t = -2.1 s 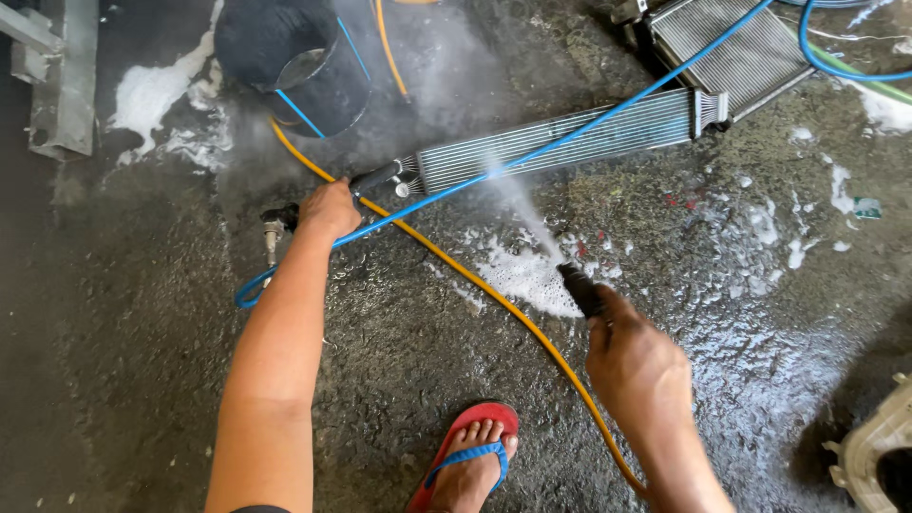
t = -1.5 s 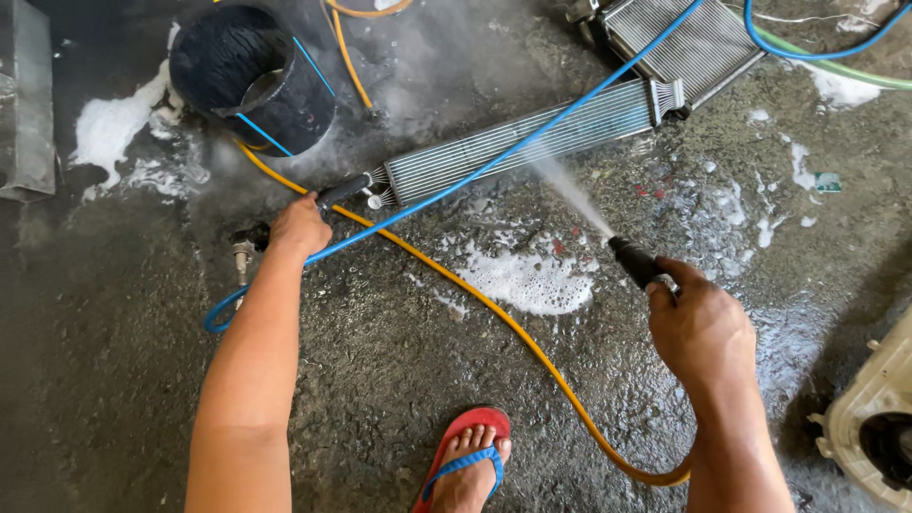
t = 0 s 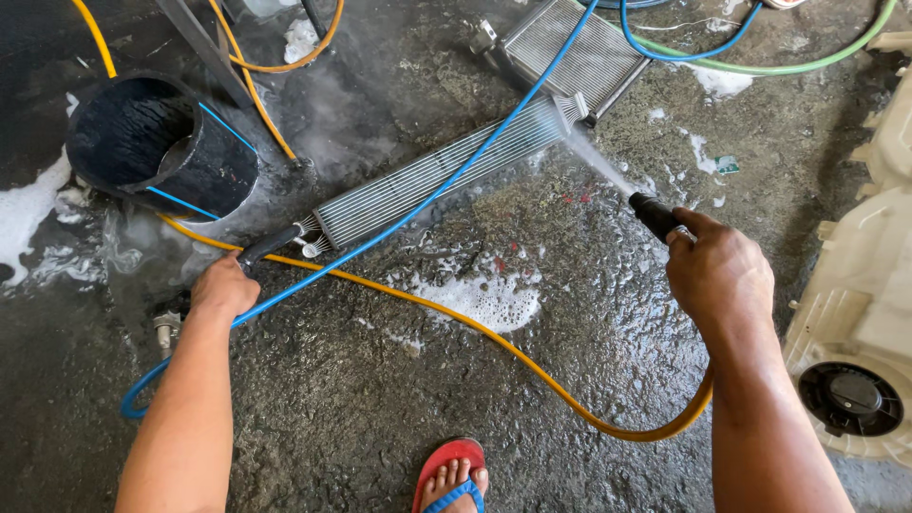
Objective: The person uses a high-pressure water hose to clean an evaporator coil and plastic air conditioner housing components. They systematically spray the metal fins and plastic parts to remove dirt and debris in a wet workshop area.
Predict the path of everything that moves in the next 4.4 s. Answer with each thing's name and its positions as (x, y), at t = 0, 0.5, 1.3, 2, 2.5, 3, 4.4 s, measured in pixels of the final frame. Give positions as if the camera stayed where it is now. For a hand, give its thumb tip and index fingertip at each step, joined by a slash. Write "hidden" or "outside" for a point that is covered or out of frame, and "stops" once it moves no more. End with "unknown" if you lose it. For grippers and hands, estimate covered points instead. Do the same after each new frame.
long finned evaporator coil with black pipe: (435, 174) (427, 179) (421, 182) (445, 184) (447, 183) (434, 175) (400, 178)
black spray nozzle on yellow hose: (657, 218) (646, 220) (617, 228) (659, 242) (663, 237) (651, 220) (564, 224)
blue hose with metal fitting: (420, 208) (420, 208) (420, 208) (420, 208) (420, 208) (420, 208) (348, 150)
left hand: (243, 285)/(234, 246) (237, 292)/(233, 254) (229, 293)/(224, 256) (258, 295)/(251, 259) (258, 295)/(251, 258) (241, 289)/(235, 252) (223, 269)/(211, 277)
right hand: (678, 237)/(679, 214) (665, 237)/(669, 213) (633, 243)/(634, 222) (677, 256)/(677, 235) (683, 253)/(679, 228) (670, 236)/(667, 212) (583, 239)/(581, 217)

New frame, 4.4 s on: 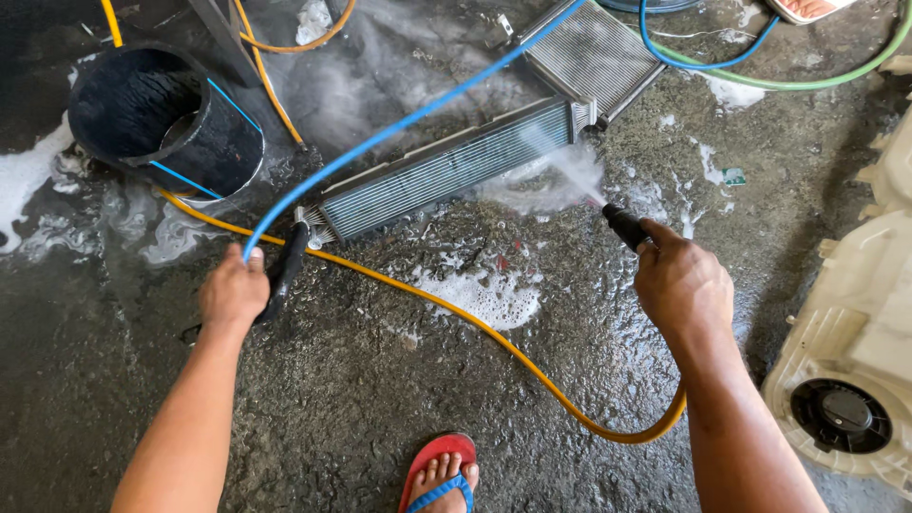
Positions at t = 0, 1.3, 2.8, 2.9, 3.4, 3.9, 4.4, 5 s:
long finned evaporator coil with black pipe: (442, 168) (453, 174) (336, 161) (325, 162) (274, 175) (248, 188) (207, 199) (164, 207)
black spray nozzle on yellow hose: (627, 228) (627, 226) (461, 220) (437, 227) (347, 247) (284, 270) (220, 286) (116, 301)
blue hose with metal fitting: (385, 135) (406, 161) (283, 154) (272, 156) (235, 169) (216, 180) (194, 187) (170, 190)
left hand: (257, 250)/(242, 258) (342, 334)/(292, 285) (143, 280)/(138, 257) (128, 284)/(124, 258) (84, 300)/(76, 274) (52, 309)/(49, 287) (25, 323)/(11, 295) outside
right hand: (649, 245)/(645, 222) (652, 243)/(644, 223) (473, 239)/(482, 213) (449, 242)/(459, 220) (354, 265)/(369, 240) (289, 288)/(305, 265) (222, 306)/(243, 282) (109, 318)/(140, 290)

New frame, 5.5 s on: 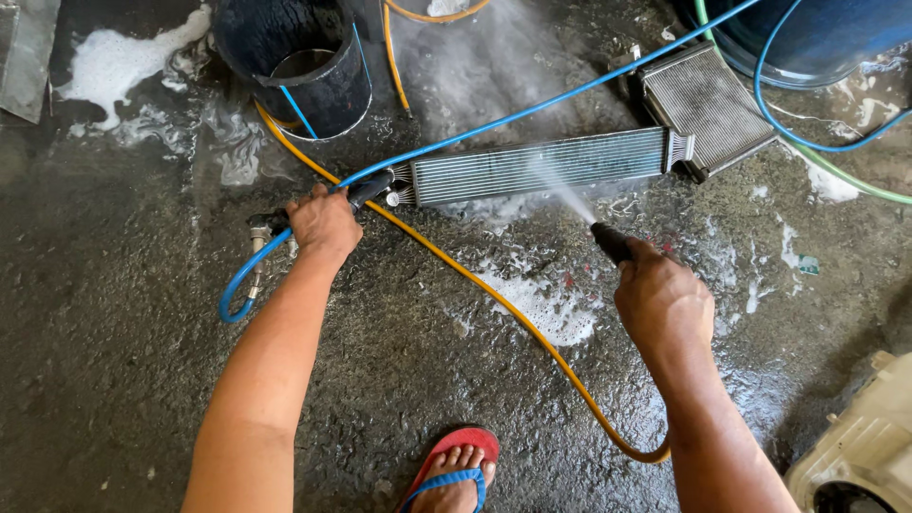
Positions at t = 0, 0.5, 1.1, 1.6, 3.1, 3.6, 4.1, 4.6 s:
long finned evaporator coil with black pipe: (532, 167) (534, 166) (543, 164) (552, 167) (546, 164) (539, 162) (527, 161) (523, 165)
black spray nozzle on yellow hose: (613, 244) (612, 248) (620, 243) (633, 251) (583, 248) (566, 234) (530, 245) (522, 247)
blue hose with metal fitting: (449, 141) (455, 138) (460, 137) (469, 139) (459, 137) (452, 135) (440, 135) (437, 138)
left hand: (343, 224)/(341, 199) (344, 214)/(341, 197) (349, 221)/(346, 194) (359, 226)/(355, 200) (353, 224)/(348, 193) (343, 219)/(340, 189) (331, 221)/(327, 191) (324, 226)/(320, 194)
right hand: (634, 261)/(627, 248) (627, 264)/(625, 247) (639, 263)/(637, 244) (655, 265)/(643, 249) (600, 269)/(601, 252) (586, 253)/(591, 233) (564, 267)/(543, 237) (546, 271)/(547, 246)

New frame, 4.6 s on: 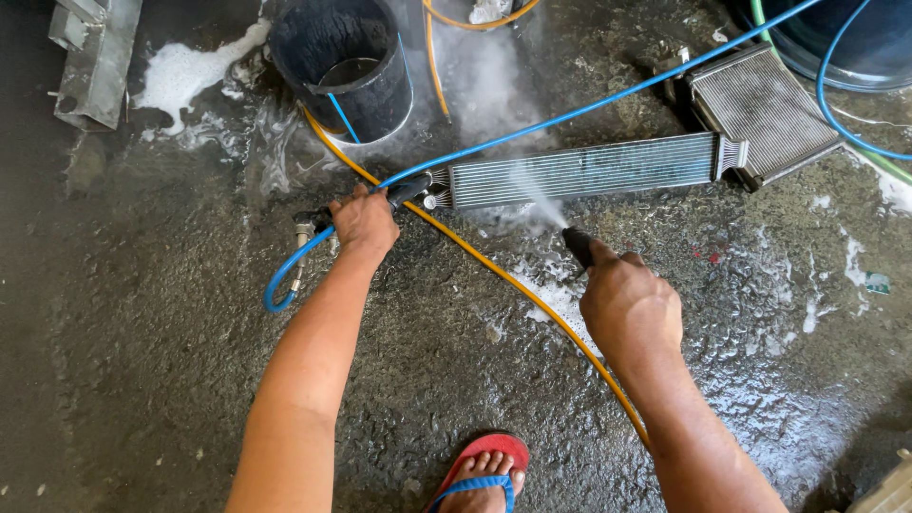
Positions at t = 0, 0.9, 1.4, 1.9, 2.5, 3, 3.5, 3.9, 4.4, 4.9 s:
long finned evaporator coil with black pipe: (576, 170) (571, 176) (557, 177) (584, 167) (634, 183) (635, 186) (629, 191) (639, 182) (640, 167) (663, 146)
black spray nozzle on yellow hose: (580, 248) (550, 266) (512, 266) (518, 263) (568, 343) (602, 340) (592, 377) (660, 374) (678, 347) (717, 329)
blue hose with metal fitting: (492, 143) (486, 146) (479, 148) (490, 144) (512, 153) (507, 152) (501, 161) (514, 111) stops
left hand: (383, 224)/(380, 194) (374, 232)/(369, 203) (364, 237)/(357, 206) (386, 226)/(378, 200) (411, 238)/(424, 210) (441, 242)/(431, 222) (437, 224)/(438, 188) (458, 229)/(457, 191) (491, 231)/(485, 210) (523, 185)/(513, 166)
right hand: (604, 271)/(604, 248) (575, 285)/(567, 262) (538, 290)/(530, 258) (555, 293)/(538, 259) (615, 392)/(574, 337) (622, 371)/(610, 333) (620, 424)/(608, 381) (686, 410)/(680, 379) (698, 380)/(692, 351) (740, 365)/(732, 334)

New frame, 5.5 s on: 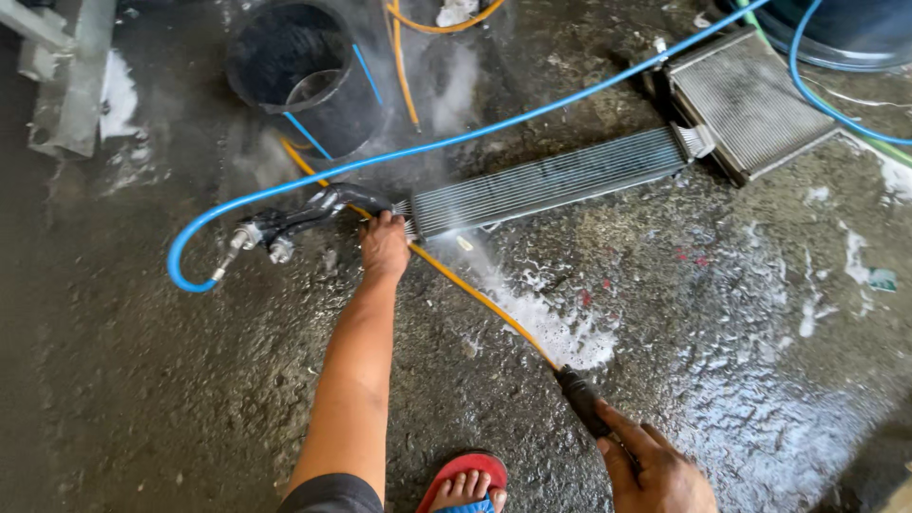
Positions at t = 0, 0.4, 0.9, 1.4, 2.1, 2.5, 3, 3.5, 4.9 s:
long finned evaporator coil with black pipe: (542, 182) (540, 191) (529, 187) (521, 194) (509, 196) stops
black spray nozzle on yellow hose: (584, 402) (644, 437) (636, 453) outside outside outside outside outside (673, 471)
left hand: (404, 242)/(399, 221) (403, 253)/(394, 246) (400, 255)/(397, 253) (386, 269)/(375, 254) (468, 424)/(478, 437) outside outside outside (698, 459)/(677, 508)
right hand: (601, 446)/(607, 408) (672, 486)/(675, 444) (658, 500)/(664, 460) outside outside (566, 492)/(580, 487) (586, 319)/(565, 303) (587, 326)/(585, 305) outside

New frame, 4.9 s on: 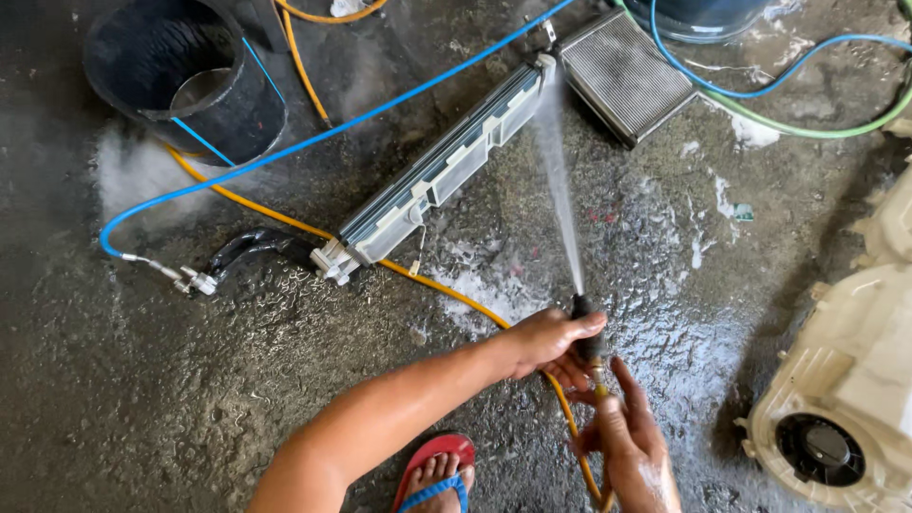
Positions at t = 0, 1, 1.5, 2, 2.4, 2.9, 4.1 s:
black spray nozzle on yellow hose: (587, 331) (699, 261) (678, 269) (650, 273) (666, 268) (676, 252) (621, 286)
left hand: (599, 316)/(593, 355) (364, 226)/(346, 221) stops
right hand: (606, 395)/(615, 363) (738, 311)/(742, 295) (719, 317)/(722, 303) (692, 318)/(694, 302) (705, 314)/(708, 300) (714, 299)/(716, 285) (669, 329)/(667, 310)

